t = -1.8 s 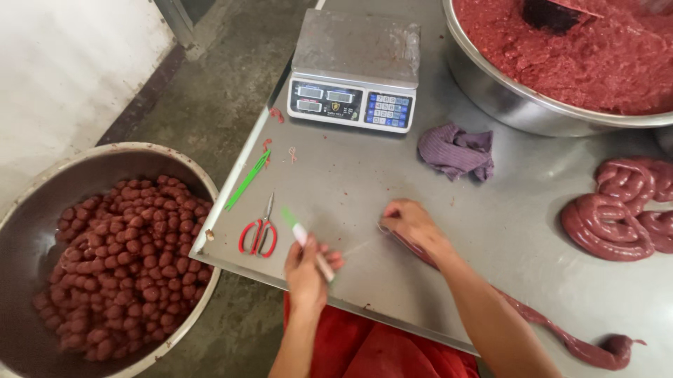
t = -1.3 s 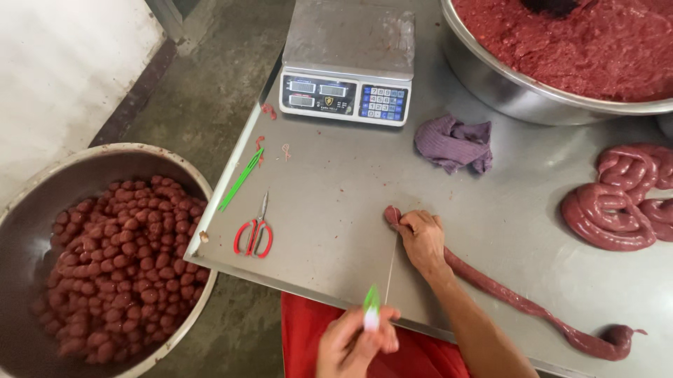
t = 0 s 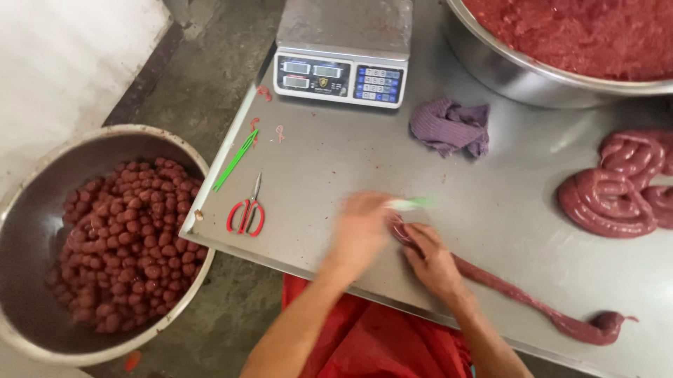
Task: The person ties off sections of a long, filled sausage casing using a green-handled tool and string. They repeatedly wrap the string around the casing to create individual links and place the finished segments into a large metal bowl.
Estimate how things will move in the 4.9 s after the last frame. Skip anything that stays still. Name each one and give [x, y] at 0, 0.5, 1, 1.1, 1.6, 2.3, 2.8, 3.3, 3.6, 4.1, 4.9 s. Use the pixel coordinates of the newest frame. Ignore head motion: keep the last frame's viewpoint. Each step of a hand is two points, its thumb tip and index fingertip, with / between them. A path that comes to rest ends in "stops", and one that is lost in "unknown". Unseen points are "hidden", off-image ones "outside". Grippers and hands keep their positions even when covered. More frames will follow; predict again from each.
green netting needle wound with white string: [402, 205] [390, 197] [445, 301] [446, 307] [360, 212] [397, 224] [434, 283] [414, 253] [319, 256] [560, 284] [381, 234]
long filled sausage casing: [492, 281] [498, 287] [498, 283] [497, 286] [504, 280] [499, 290] [498, 286] [499, 293] [496, 287] [472, 303] [484, 291]
left hand: [391, 228]/[401, 214] [394, 205]/[394, 197] [429, 305]/[437, 295] [439, 316]/[448, 304] [357, 229]/[359, 219] [388, 242]/[402, 226] [425, 283]/[437, 273] [411, 265]/[418, 243] [328, 262]/[327, 258] [536, 287]/[547, 276] [390, 245]/[392, 237]
right hand: [411, 247]/[410, 227] [398, 239]/[411, 225] [397, 236]/[412, 234] [398, 234]/[411, 230] [419, 228]/[424, 221] [416, 253]/[418, 237] [412, 251]/[423, 244] [420, 241]/[421, 238] [447, 255]/[454, 243] [404, 279]/[406, 261] [403, 265]/[417, 252]

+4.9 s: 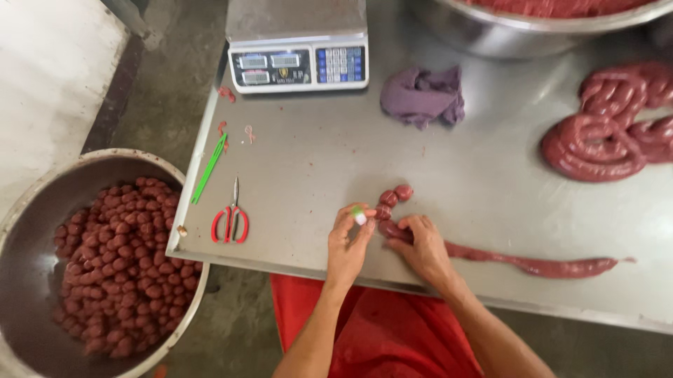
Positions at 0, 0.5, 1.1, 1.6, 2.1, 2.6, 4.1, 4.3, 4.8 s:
green netting needle wound with white string: [360, 216] [376, 225] [396, 235] [507, 218] [389, 214] [332, 357] [380, 254] [395, 227] [364, 298]
long filled sausage casing: [473, 254] [475, 253] [482, 251] [458, 254] [459, 258] [455, 256] [448, 259] [432, 262] [438, 261]
left hand: [371, 225]/[372, 217] [292, 361]/[299, 353] [384, 245]/[392, 218] [478, 239]/[479, 229] [384, 243]/[386, 222] [365, 345]/[362, 335] [368, 254]/[376, 240] [391, 259]/[391, 234] [389, 307]/[390, 302]
right hand: [391, 243]/[402, 228] [385, 238]/[395, 234] [417, 232]/[422, 220] [398, 263]/[392, 242] [399, 255]/[401, 239] [391, 249]/[403, 241] [416, 267]/[409, 251] [405, 264]/[402, 248] [396, 264]/[412, 254]

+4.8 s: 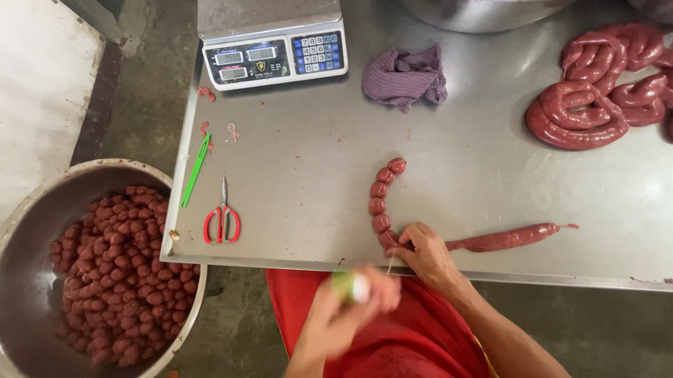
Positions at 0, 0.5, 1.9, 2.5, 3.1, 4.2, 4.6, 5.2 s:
green netting needle wound with white string: [355, 287] [416, 297] [152, 265] [281, 250] [368, 241] [391, 220] [355, 237] [296, 206]
long filled sausage casing: [431, 247] [436, 248] [397, 216] [390, 211] [398, 234] [399, 247] [393, 245] [391, 226]
left hand: [381, 294]/[381, 289] [422, 314]/[435, 304] [255, 205]/[262, 201] [326, 230]/[328, 224] [403, 227]/[395, 210] [396, 225]/[393, 218] [371, 243]/[372, 237] [280, 195]/[284, 203]
right hand: [390, 253]/[405, 241] [404, 244]/[401, 240] [394, 214]/[394, 214] [387, 205]/[391, 202] [387, 214]/[382, 218] [404, 234]/[404, 221] [388, 221]/[381, 229] [380, 229]/[385, 215]

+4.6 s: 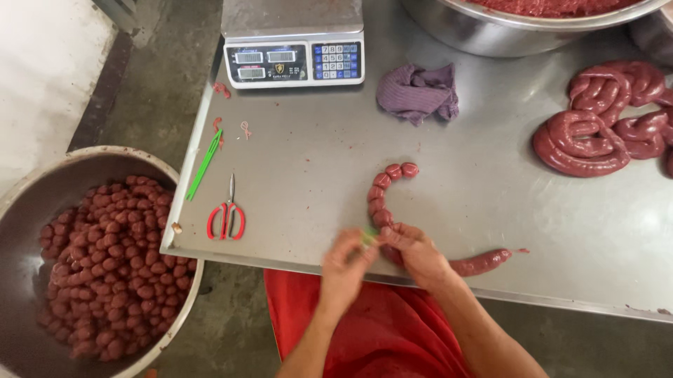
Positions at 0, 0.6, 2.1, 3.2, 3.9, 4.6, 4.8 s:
green netting needle wound with white string: [367, 238] [310, 204] [280, 179] [280, 179] [280, 179] [280, 179] [306, 207]
long filled sausage casing: [391, 252] [389, 234] [378, 204] [376, 211] [379, 209] [392, 191] [371, 210]
left hand: [372, 248]/[372, 243] [283, 194]/[286, 203] [446, 262]/[454, 240] [475, 263]/[454, 259] [465, 269]/[454, 264] [380, 180]/[382, 170] [365, 163]/[362, 155]
right hand: [388, 228]/[381, 235] [379, 236]/[385, 221] [461, 265]/[462, 258] [497, 261]/[499, 257] [508, 269]/[508, 264] [521, 258]/[520, 252] [534, 256]/[534, 257]

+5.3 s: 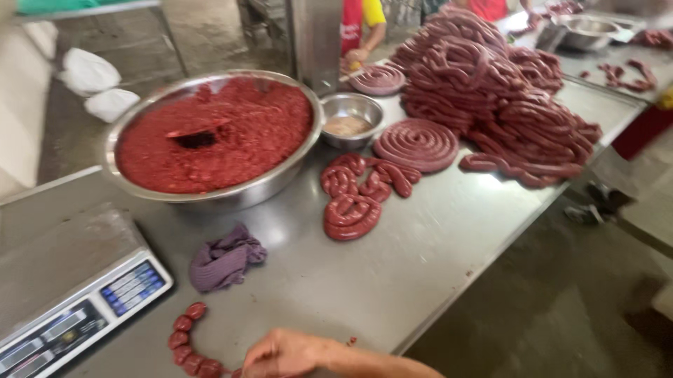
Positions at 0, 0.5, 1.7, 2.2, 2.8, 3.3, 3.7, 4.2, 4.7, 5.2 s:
long filled sausage casing: [216, 370] [248, 374] outside outside outside outside outside outside outside outside
left hand: [230, 357]/[219, 358] [241, 369]/[224, 377] outside outside outside outside/[223, 375] [225, 368]/[229, 369] outside outside outside
right hand: [261, 367]/[256, 370] [265, 377]/[264, 367] outside outside outside outside outside outside outside outside

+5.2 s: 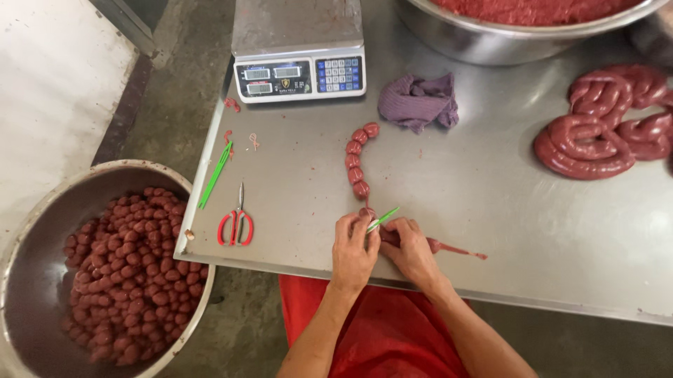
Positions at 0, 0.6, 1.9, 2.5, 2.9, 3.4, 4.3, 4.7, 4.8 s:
green netting needle wound with white string: [375, 224] [341, 303] [434, 196] [369, 212] [355, 228] [369, 260] [407, 217] [445, 199] [375, 225]
long filled sausage casing: [367, 214] [368, 217] [365, 213] [360, 208] [366, 203] stops
left hand: [374, 229]/[369, 214] [353, 316]/[365, 296] [419, 206]/[414, 200] [369, 234]/[371, 213] [364, 238]/[369, 232] [375, 271]/[382, 263] [393, 232]/[384, 213] [431, 233]/[434, 231] [371, 249]/[378, 235]
right hand: [382, 245]/[390, 229] [378, 243]/[388, 235] [384, 264]/[383, 242] [384, 246]/[385, 233] [378, 243]/[391, 239] [381, 245]/[384, 241] [391, 258]/[394, 241] [397, 270]/[395, 249] [399, 269]/[398, 247]

